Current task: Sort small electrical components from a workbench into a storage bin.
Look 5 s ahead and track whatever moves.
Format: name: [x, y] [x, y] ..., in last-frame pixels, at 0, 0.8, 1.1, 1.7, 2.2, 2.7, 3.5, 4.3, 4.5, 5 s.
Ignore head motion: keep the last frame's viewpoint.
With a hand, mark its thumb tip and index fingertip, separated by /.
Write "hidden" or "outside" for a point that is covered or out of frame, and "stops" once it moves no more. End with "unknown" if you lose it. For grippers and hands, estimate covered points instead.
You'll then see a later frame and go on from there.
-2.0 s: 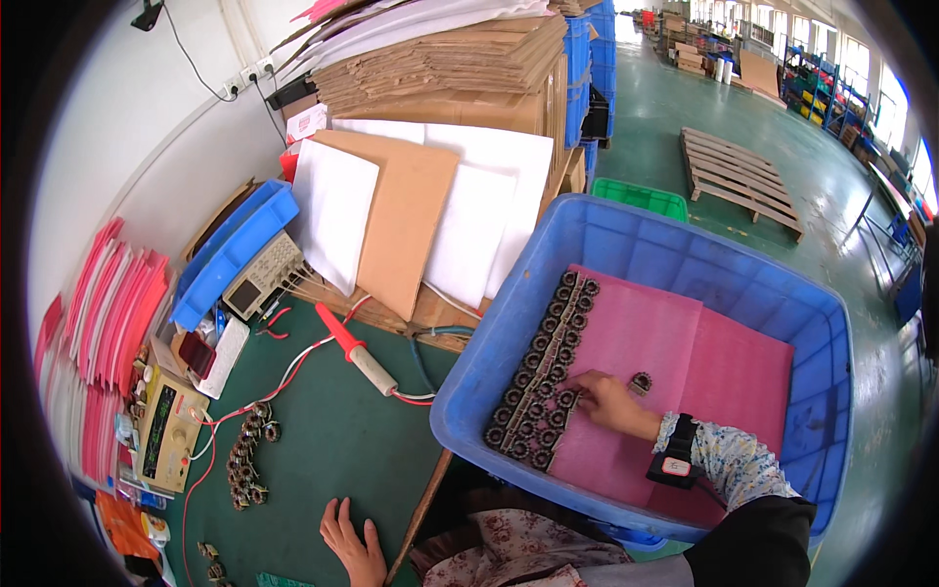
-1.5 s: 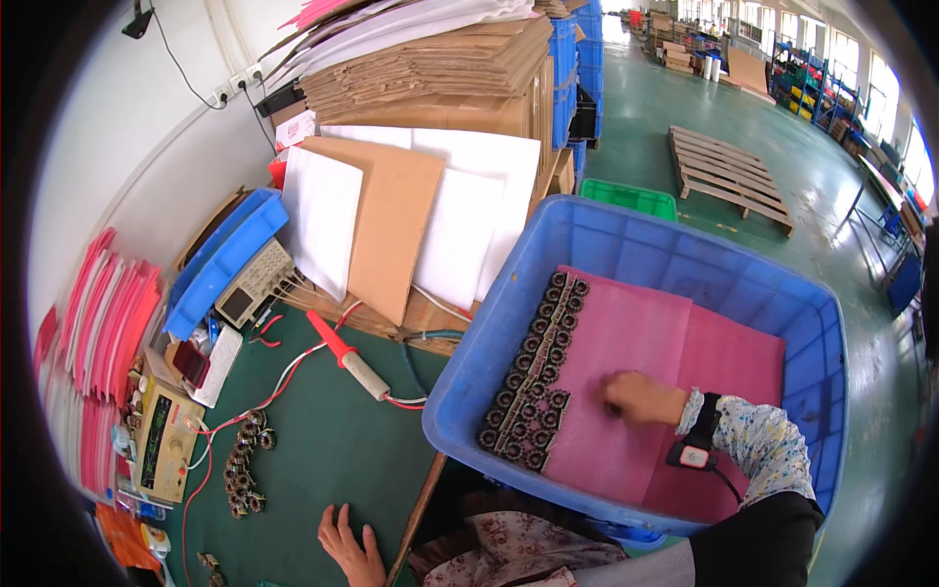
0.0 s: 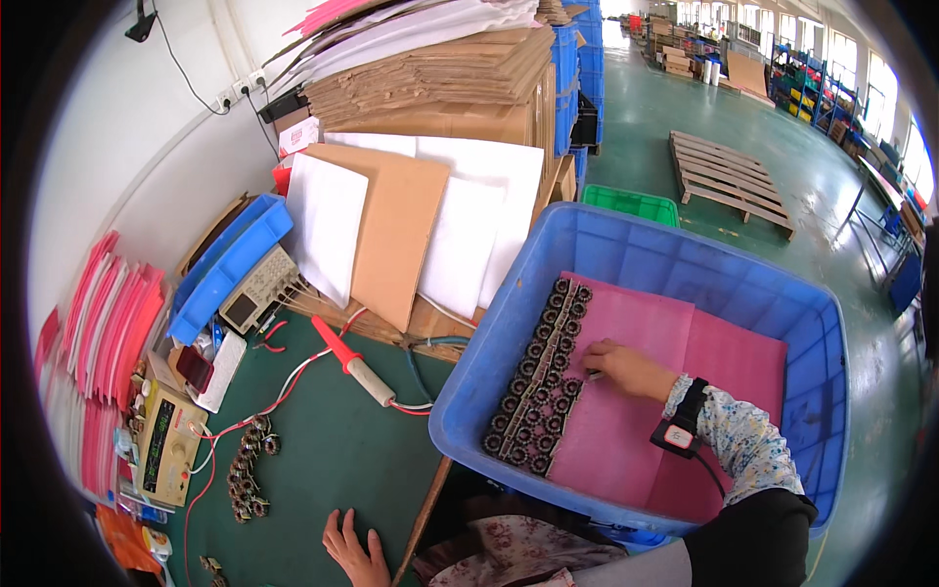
right hand: [603, 381]/[589, 369] [597, 373]/[584, 353] [570, 448]/[548, 435] [570, 454]/[541, 452] [563, 465]/[542, 452] [567, 440]/[546, 426] [405, 437]/[375, 419] [270, 502]/[248, 487] [269, 497]/[250, 482] [304, 511]/[286, 499]

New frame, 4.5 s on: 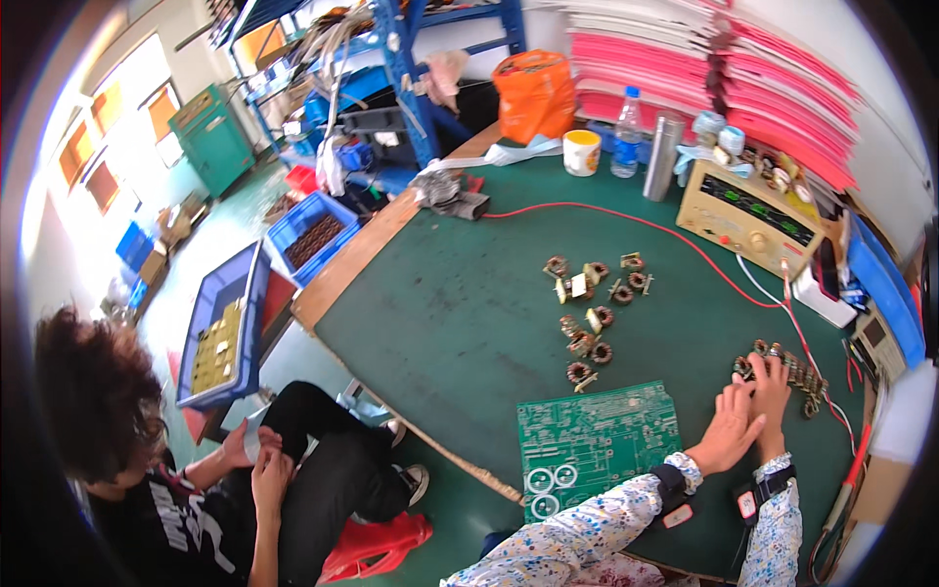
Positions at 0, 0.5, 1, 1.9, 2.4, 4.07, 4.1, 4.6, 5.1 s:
toroidal coil inductor: hidden hidden [761, 468] [756, 471] [782, 476] outside outside outside outside
toroidal coil inductor: hidden hidden [753, 480] hidden hidden hidden hidden outside outside
toroidal coil inductor: hidden hidden [747, 493] hidden hidden hidden hidden outside outside
toroidal coil inductor: hidden hidden [747, 453] [744, 469] [751, 473] [762, 472] [769, 484] [741, 497] [757, 511]
toroidal coil inductor: hidden hidden [735, 455] hidden hidden [743, 484] [750, 497] [723, 509] [739, 523]
left hand: [758, 417]/[751, 381] [762, 443]/[766, 414] [745, 465]/[754, 443] [733, 490]/[757, 455] [743, 478]/[754, 468] [768, 456]/[761, 473] [776, 469]/[766, 488] [747, 481]/[743, 496] [760, 501]/[757, 513]
right hand: [738, 379]/[754, 356] [744, 440]/[756, 419] [737, 501]/[773, 455] [746, 490]/[768, 461] [778, 478]/[782, 470] outside outside unknown

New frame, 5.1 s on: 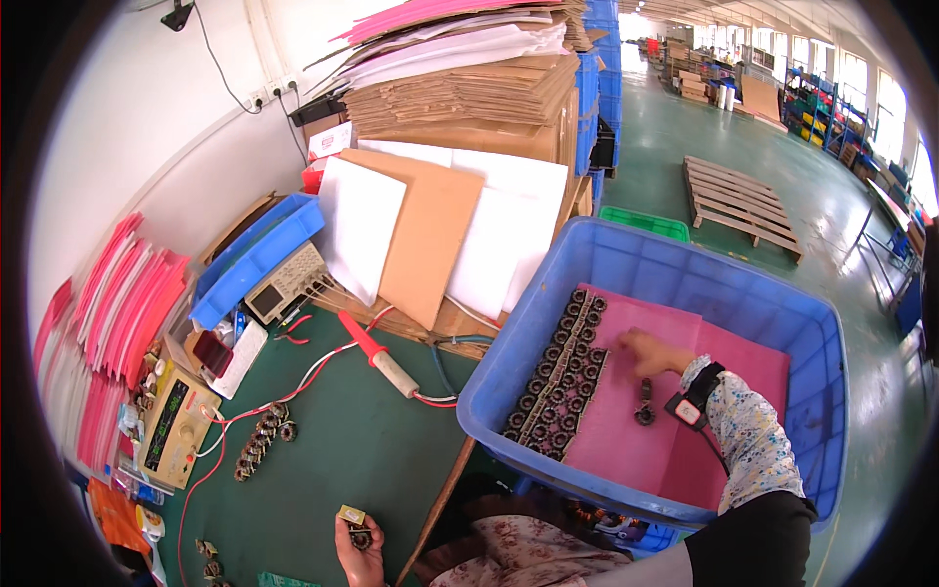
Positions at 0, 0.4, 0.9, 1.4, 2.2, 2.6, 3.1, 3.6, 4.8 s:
toroidal coil inductor: [646, 390] [630, 339] [606, 338] stops
toroidal coil inductor: [644, 415] [644, 415] [644, 415] [644, 415] [635, 327] [613, 326] [606, 320] [611, 326] [611, 326]
toroidal coil inductor: [352, 517] [353, 515] [357, 515] [359, 514] [354, 517] [369, 515] [475, 471] [536, 386] [614, 308]
toroidal coil inductor: [359, 537] [360, 537] [364, 536] [366, 536] [360, 538] [373, 538] [464, 493] [479, 484] [478, 497]
left hand: [339, 517]/[355, 516] [336, 517]/[354, 514] [341, 518]/[359, 513] [342, 516]/[360, 507] [336, 518]/[356, 516] [348, 513]/[367, 513] [449, 463]/[474, 459] [469, 448]/[494, 430] [427, 474]/[443, 422]
right hand: [627, 366]/[618, 350] [629, 350]/[624, 340] [618, 343]/[606, 328] [623, 338]/[601, 327] [632, 345]/[633, 335] [609, 321]/[616, 322] [606, 309]/[612, 300] [541, 393]/[533, 376] [536, 422]/[525, 397]

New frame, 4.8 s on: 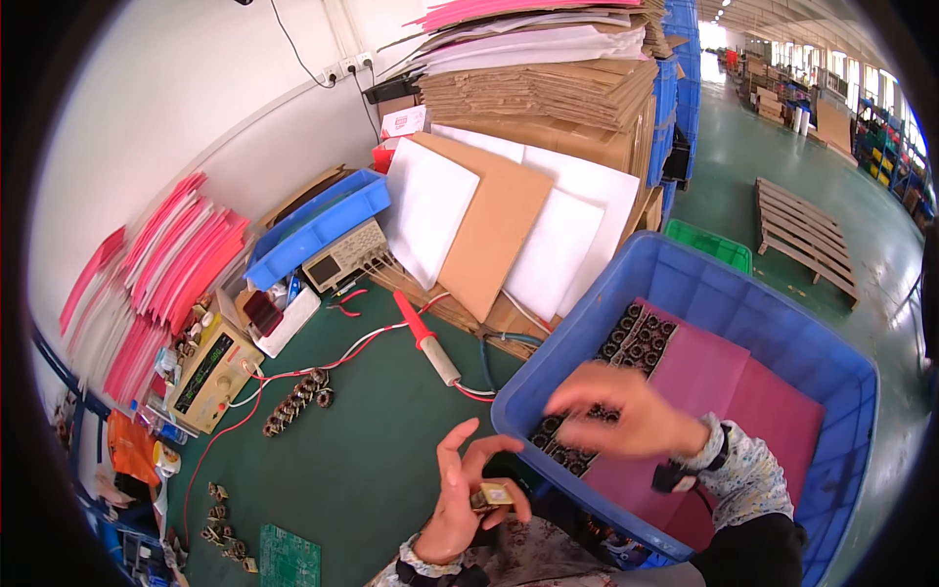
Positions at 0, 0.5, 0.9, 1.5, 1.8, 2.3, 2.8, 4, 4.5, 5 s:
toroidal coil inductor: [491, 496] [617, 458] [605, 492] [596, 486] hidden hidden hidden hidden hidden hidden
toroidal coil inductor: [324, 396] [324, 396] [324, 396] [324, 396] [324, 396] [324, 396] [364, 357] [343, 465] [348, 466] [354, 470]
bunch of toroidal coil inductors: [305, 390] [305, 390] [305, 390] [305, 390] [305, 390] [305, 390] [305, 390] [319, 379] [325, 367] [319, 382]
left hand: [447, 465]/[476, 417] [468, 491]/[445, 444] [420, 523]/[404, 500] [431, 540]/[413, 514] [431, 545]/[418, 522] [359, 537]/[350, 517] [342, 536]/[341, 519] [352, 465]/[349, 460] [362, 470]/[357, 457] [362, 468]/[365, 457]
right hand: [566, 433]/[560, 407] [628, 459]/[616, 448] [609, 504]/[606, 473] [601, 497]/[602, 473] [610, 459]/[609, 445] [423, 454]/[406, 447] [371, 368]/[358, 348] [335, 376]/[316, 351] [338, 362]/[325, 337] [328, 392]/[317, 359]

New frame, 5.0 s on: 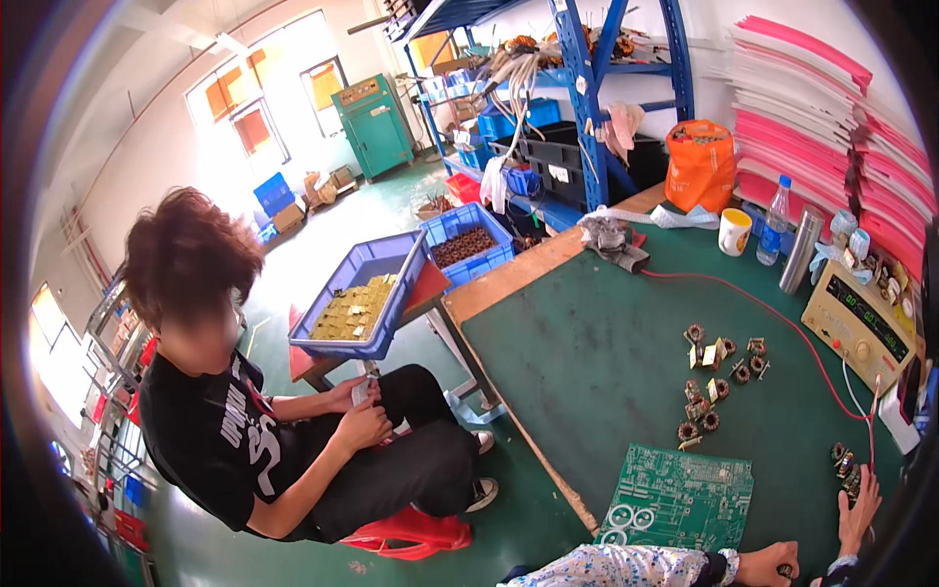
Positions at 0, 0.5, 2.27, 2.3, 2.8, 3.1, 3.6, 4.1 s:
toroidal coil inductor: [785, 569] [782, 569] [790, 566] [791, 567] [792, 564] [799, 565] stops
bunch of toroidal coil inductors: [852, 480] [851, 477] [850, 531] [851, 531] [847, 525] stops
right hand: [842, 493]/[867, 468] [849, 480]/[864, 466] [855, 529]/[860, 523] [856, 531]/[864, 522] [850, 521]/[854, 518] [848, 519]/[849, 519] stops

